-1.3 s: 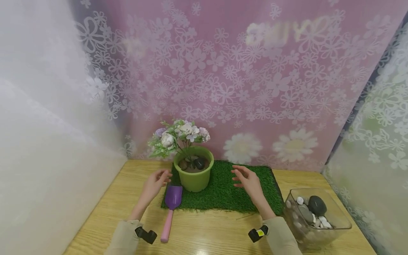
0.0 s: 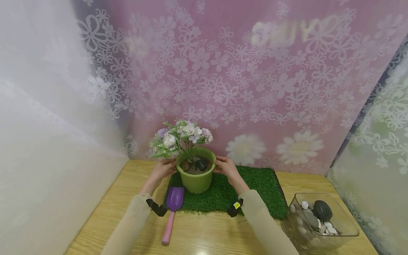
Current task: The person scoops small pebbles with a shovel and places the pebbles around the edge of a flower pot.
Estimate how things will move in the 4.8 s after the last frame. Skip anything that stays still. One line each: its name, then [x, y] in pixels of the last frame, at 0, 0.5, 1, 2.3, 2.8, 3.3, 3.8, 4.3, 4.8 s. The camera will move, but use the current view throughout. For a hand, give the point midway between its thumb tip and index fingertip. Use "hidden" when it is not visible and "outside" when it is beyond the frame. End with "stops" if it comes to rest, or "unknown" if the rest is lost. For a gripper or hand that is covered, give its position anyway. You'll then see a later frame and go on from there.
green flower pot with flowers: [196, 171] [196, 171] [199, 167] [225, 168] [227, 172] [228, 175] stops
left hand: [181, 161] [181, 160] [184, 156] [210, 154] [212, 158] [213, 161] [214, 163] [213, 162] [208, 169]
right hand: [218, 158] [218, 158] [222, 154] [250, 155] [252, 159] [252, 162] [253, 163] [254, 164] [259, 174]

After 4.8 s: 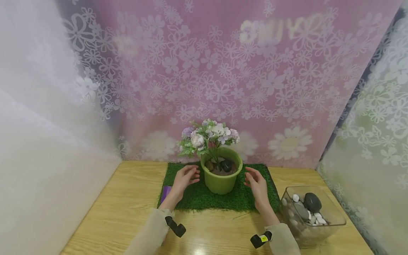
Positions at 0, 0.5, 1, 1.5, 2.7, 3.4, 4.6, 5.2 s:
clear container of pebbles: [309, 217] [309, 217] [309, 217] [309, 217] [309, 217] [307, 218] [305, 220] [300, 220]
left hand: [201, 167] [213, 176] [230, 182] [243, 185] [282, 200] [293, 207] [290, 207] [284, 208]
right hand: [251, 170] [251, 177] [266, 176] [306, 172] [326, 195] [325, 196] [323, 197] [317, 198]

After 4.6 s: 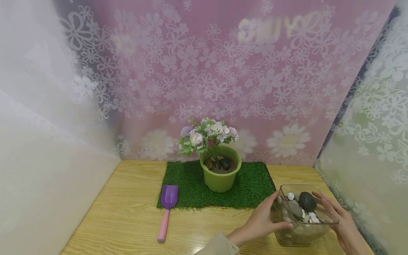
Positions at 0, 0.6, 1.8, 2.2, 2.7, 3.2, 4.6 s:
clear container of pebbles: [303, 216] [299, 217] [280, 216] [270, 215] [257, 213] [244, 212] [225, 210]
left hand: [289, 204] [283, 205] [263, 199] [255, 194] [242, 193] [230, 192] [211, 190]
right hand: [321, 193] [315, 195] [301, 194] [291, 193] [277, 191] [266, 192] [247, 194]

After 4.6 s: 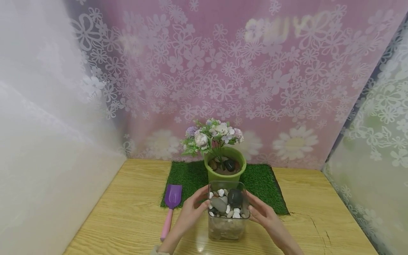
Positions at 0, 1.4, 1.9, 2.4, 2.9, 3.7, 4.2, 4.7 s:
purple shovel with pink handle: [171, 208] [171, 208] [171, 208] [171, 208] [171, 208] [169, 209] [163, 206] [161, 203]
left hand: [214, 191] [213, 191] [211, 190] [182, 194] [174, 204] [171, 217] [163, 207] [155, 205]

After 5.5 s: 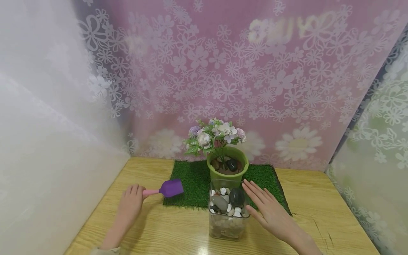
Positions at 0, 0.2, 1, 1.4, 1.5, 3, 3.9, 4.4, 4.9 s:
purple shovel with pink handle: [159, 191] [160, 186] [180, 173] [195, 182] [199, 185] [211, 192] [218, 192] [218, 192] [212, 192]
left hand: [151, 192] [152, 186] [168, 171] [185, 177] [188, 179] [204, 184] [212, 187] [210, 186] [203, 186]

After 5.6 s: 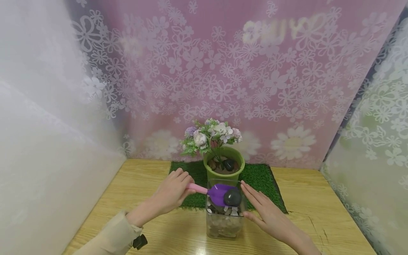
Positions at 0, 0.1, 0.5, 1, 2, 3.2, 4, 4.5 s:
purple shovel with pink handle: [207, 192] [206, 191] [199, 187] [197, 176] [201, 159] [200, 161] [194, 164] [193, 165]
large black pebble: [232, 198] [231, 196] [225, 191] [221, 177] [221, 163] [228, 165] stops
left hand: [199, 187] [197, 187] [191, 185] [188, 174] [195, 155] [194, 155] [188, 158] [186, 160]

